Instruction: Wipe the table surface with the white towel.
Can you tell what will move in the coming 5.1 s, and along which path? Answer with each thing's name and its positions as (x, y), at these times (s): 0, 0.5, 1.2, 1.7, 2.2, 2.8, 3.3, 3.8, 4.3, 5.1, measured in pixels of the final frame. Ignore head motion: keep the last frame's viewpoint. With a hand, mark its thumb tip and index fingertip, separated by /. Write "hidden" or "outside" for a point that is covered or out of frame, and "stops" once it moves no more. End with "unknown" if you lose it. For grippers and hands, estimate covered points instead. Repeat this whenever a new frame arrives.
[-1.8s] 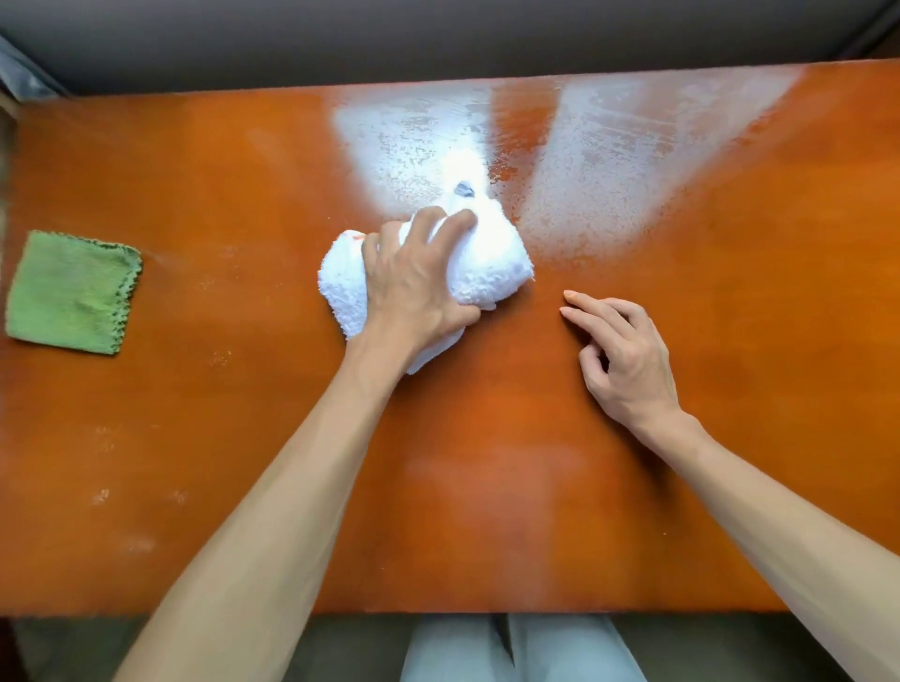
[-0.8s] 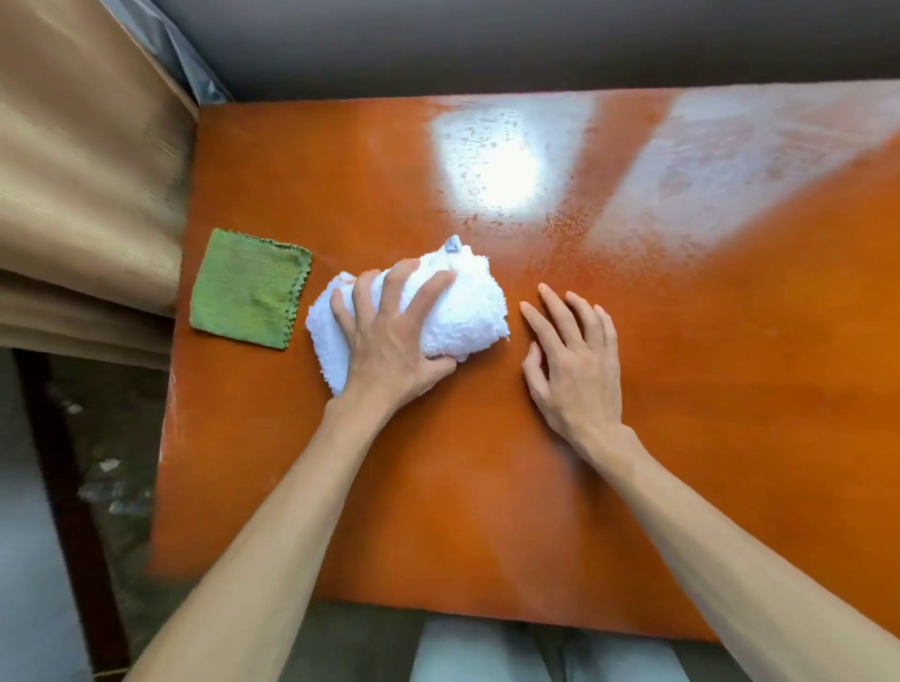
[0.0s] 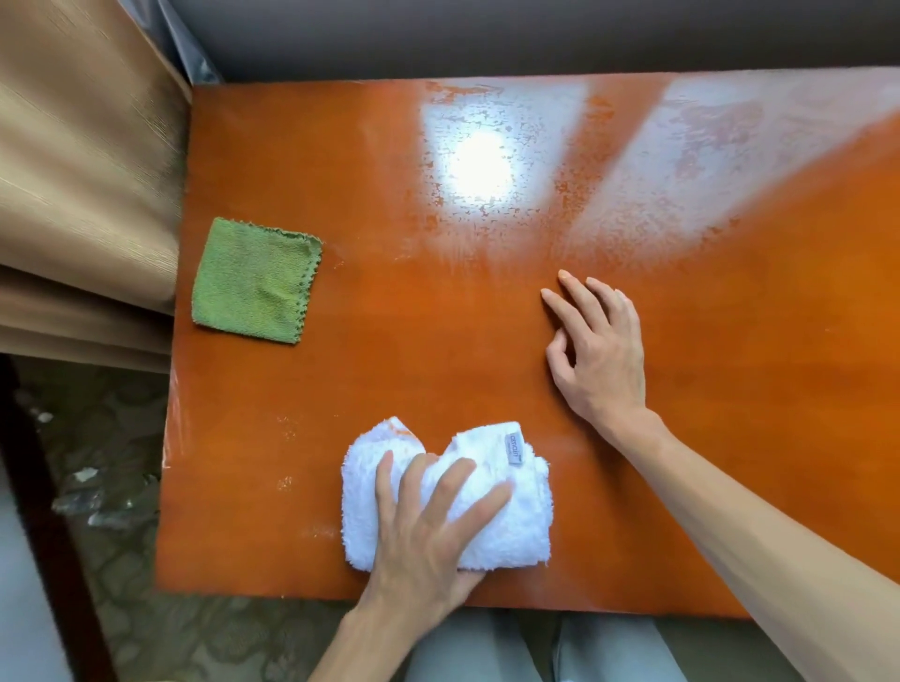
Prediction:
white towel: (447, 496) (383, 255) (308, 480) (182, 408) (242, 490) (202, 263) (341, 516) (320, 295) (337, 522) (181, 493)
green cloth: (256, 280) (256, 280) (256, 280) (256, 280) (349, 216) (433, 289) (429, 288) (474, 274) (463, 269) (445, 281)
left hand: (485, 549)/(502, 482) (437, 276)/(410, 200) (375, 508)/(366, 445) (286, 433)/(269, 363) (334, 513)/(312, 452) (282, 272)/(242, 203) (408, 544)/(416, 501) (402, 315)/(379, 239) (403, 541)/(419, 502) (274, 496)/(239, 432)
right hand: (561, 326)/(553, 286) (559, 328)/(551, 288) (558, 328)/(552, 287) (265, 279)/(234, 235) (400, 237)/(392, 210) (458, 308)/(447, 264) (456, 312)/(444, 274) (478, 284)/(484, 255) (471, 291)/(474, 254) (459, 301)/(458, 259)

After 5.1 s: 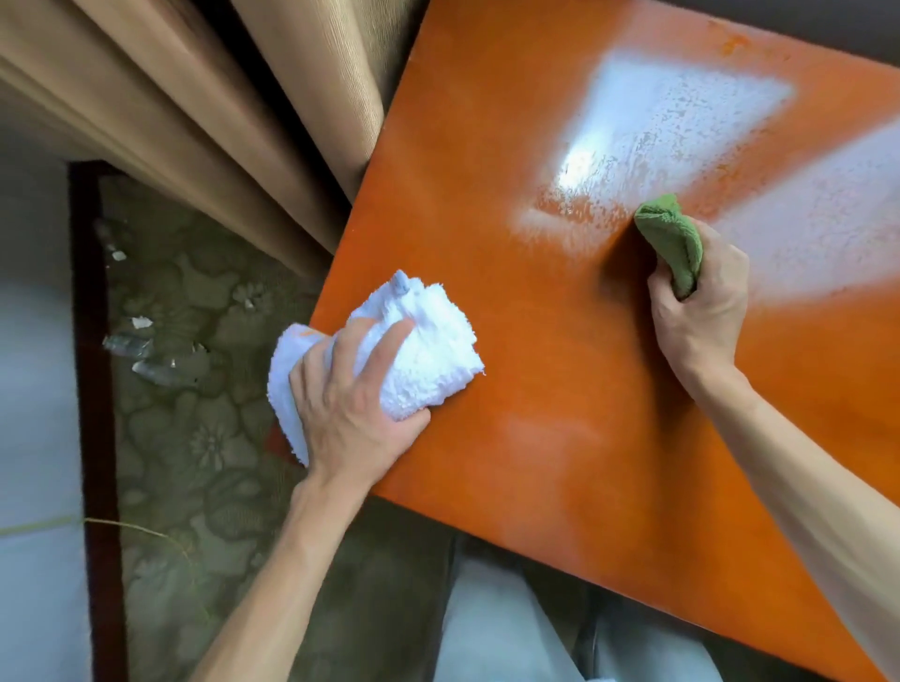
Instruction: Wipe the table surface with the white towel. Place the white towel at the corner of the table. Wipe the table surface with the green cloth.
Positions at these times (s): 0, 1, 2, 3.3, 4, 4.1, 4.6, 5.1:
white towel: (377, 361) (441, 333) (506, 68) (494, 64) stops
green cloth: (671, 242) (622, 228) (614, 217) (678, 345) (524, 451) (403, 440) (359, 391) (362, 388)
left hand: (416, 400)/(405, 324) (478, 379)/(494, 300) (516, 124)/(571, 48) (645, 322)/(604, 290) (527, 450)/(524, 432) (416, 441)/(406, 428) (391, 431)/(376, 369) (403, 423)/(378, 368)
right hand: (665, 268)/(681, 224) (639, 262)/(640, 208) (611, 244)/(632, 199) (670, 355)/(682, 255) (564, 388)/(553, 313) (583, 403)/(583, 341) (610, 480)/(637, 433) (628, 483)/(641, 439)

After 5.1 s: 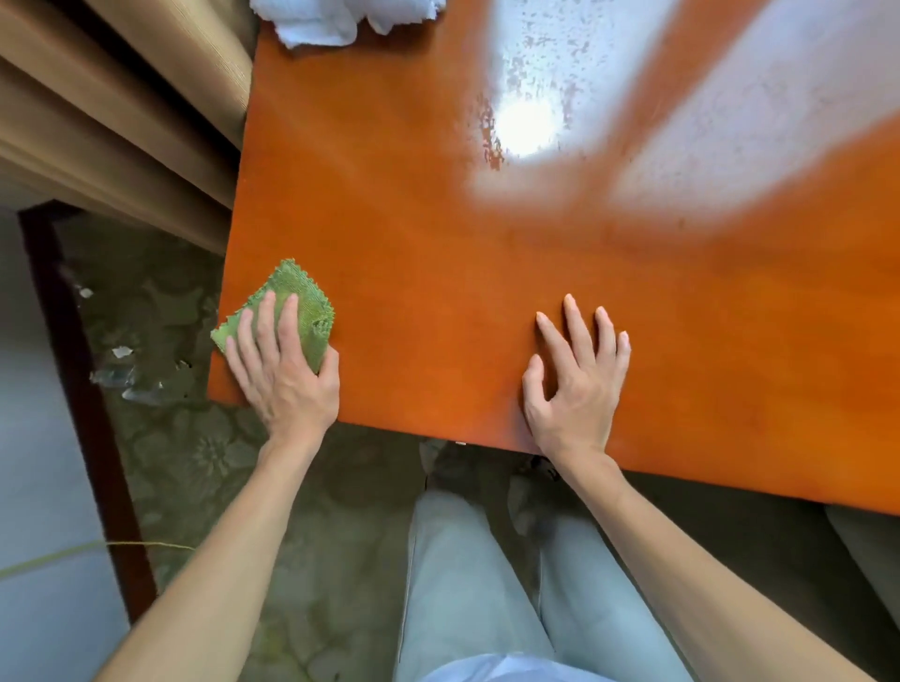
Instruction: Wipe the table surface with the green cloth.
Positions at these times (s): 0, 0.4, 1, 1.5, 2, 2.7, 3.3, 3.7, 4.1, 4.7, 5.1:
green cloth: (277, 319) (274, 317) (485, 369) (235, 305) (490, 384) (394, 287) (400, 316) (471, 316) (745, 390) (644, 303) (725, 398)
left hand: (325, 346)/(291, 300) (315, 338)/(284, 299) (551, 398)/(514, 345) (273, 313)/(246, 277) (526, 433)/(526, 369) (442, 313)/(429, 262) (447, 342)/(414, 303) (522, 324)/(486, 288) (793, 440)/(783, 373) (684, 337)/(669, 285) (765, 450)/(773, 382)
right hand: (536, 352)/(543, 312) (568, 368)/(551, 336) (561, 367)/(548, 334) (565, 365)/(548, 334) (564, 367)/(549, 332) (567, 369)/(550, 333) (820, 376)/(813, 328) (848, 373)/(848, 323) (854, 372)/(863, 322) (861, 368)/(855, 325) (874, 377)/(852, 335)

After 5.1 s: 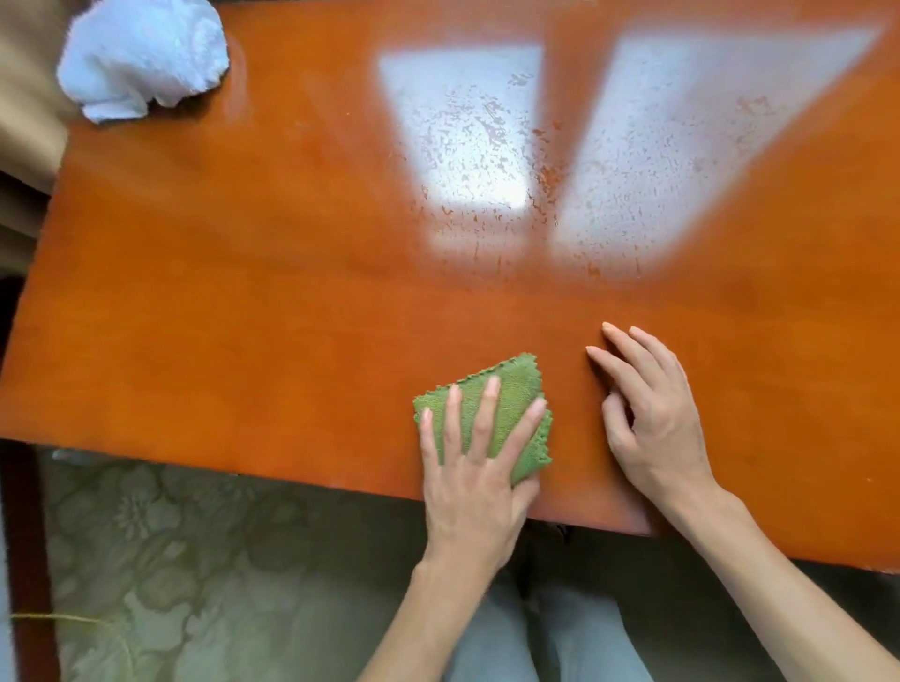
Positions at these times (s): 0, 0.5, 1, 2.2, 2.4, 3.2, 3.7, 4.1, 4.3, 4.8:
green cloth: (484, 418) (270, 331) (606, 421) (609, 360) (500, 298) (887, 448) (642, 305) (750, 325) outside (579, 312)
left hand: (527, 471)/(526, 399) (323, 338)/(296, 311) (659, 485)/(655, 406) (656, 411)/(650, 347) (541, 337)/(521, 291) outside (676, 352)/(651, 295) (792, 385)/(780, 317) outside (626, 350)/(590, 300)
right hand: (615, 388)/(596, 347) (758, 376)/(744, 349) (761, 387)/(745, 350) (842, 391)/(813, 360) outside outside outside outside outside outside

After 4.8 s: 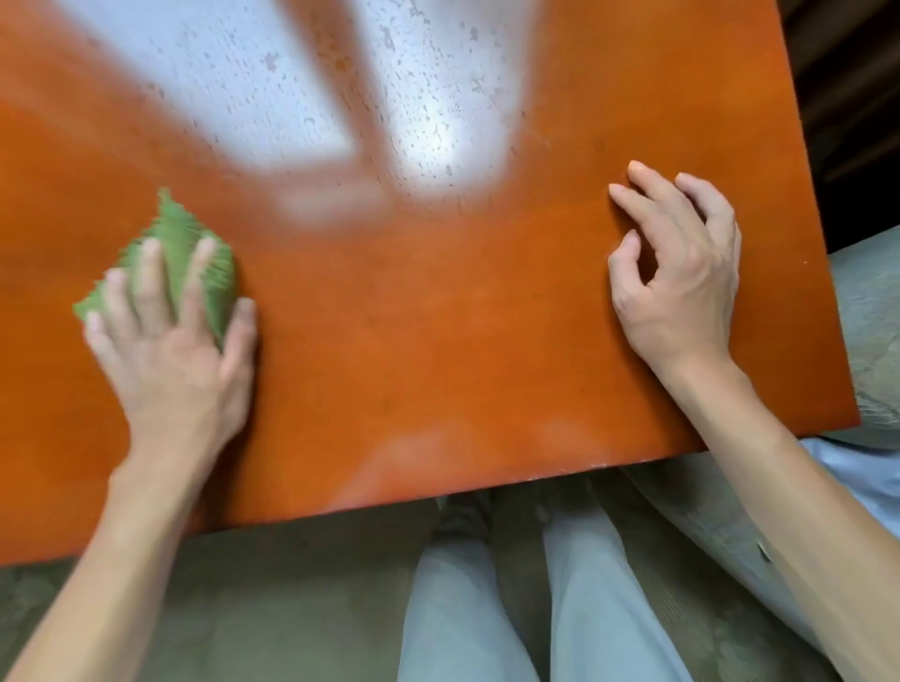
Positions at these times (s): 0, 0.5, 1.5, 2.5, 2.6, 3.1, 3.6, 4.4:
green cloth: (163, 277) (555, 374) (649, 175) (771, 377) (745, 436) (392, 140) outside (483, 5)
left hand: (247, 307)/(205, 256) (633, 434)/(600, 343) (699, 252)/(702, 166) (784, 448)/(834, 369) (739, 507)/(792, 433) (441, 183)/(406, 139) outside (524, 71)/(531, 4)
right hand: (633, 228)/(623, 180) (669, 240)/(646, 194) (797, 224)/(790, 177) (800, 234)/(778, 197) (802, 226)/(774, 192) (722, 88)/(709, 20) (669, 101)/(657, 35) (700, 84)/(678, 35)

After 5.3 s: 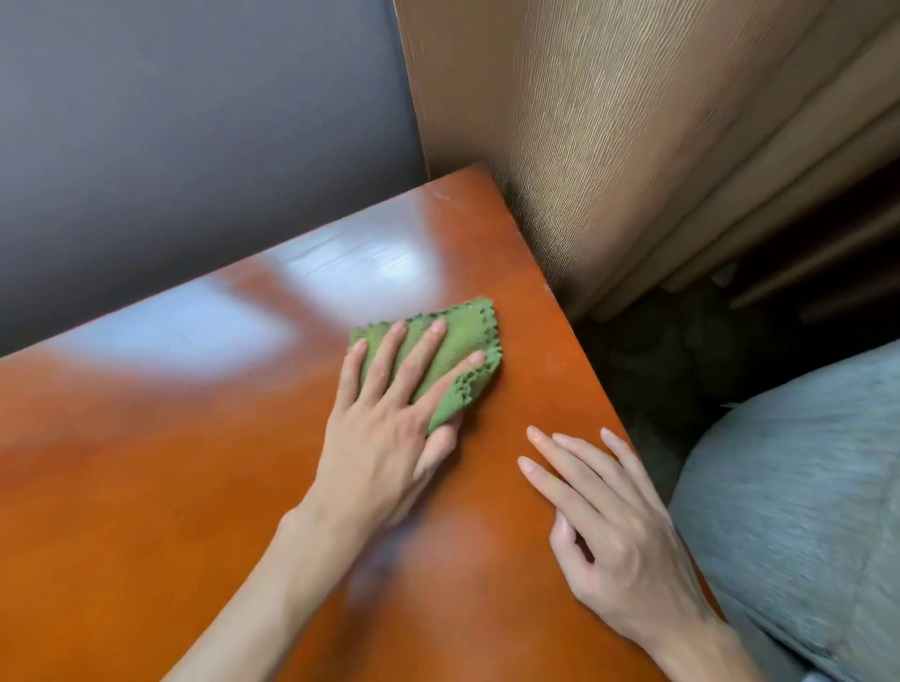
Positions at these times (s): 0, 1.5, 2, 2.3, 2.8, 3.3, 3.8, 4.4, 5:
green cloth: (426, 360) (411, 485) (161, 320) (285, 286) (265, 490) (270, 333) (149, 591) (89, 473) outside
left hand: (449, 420)/(469, 355) (429, 563)/(459, 469) (212, 361)/(209, 313) (327, 344)/(341, 283) (281, 573)/(316, 481) (316, 398)/(326, 325) (190, 667)/(198, 563) (145, 526)/(139, 443) outside
right hand: (561, 505)/(520, 452) (553, 512)/(519, 458) (442, 346)/(442, 295) (445, 338)/(442, 293) (448, 336)/(442, 293) (446, 336)/(440, 291) (418, 354)/(435, 297) (205, 444)/(212, 378) (201, 442)/(210, 379)

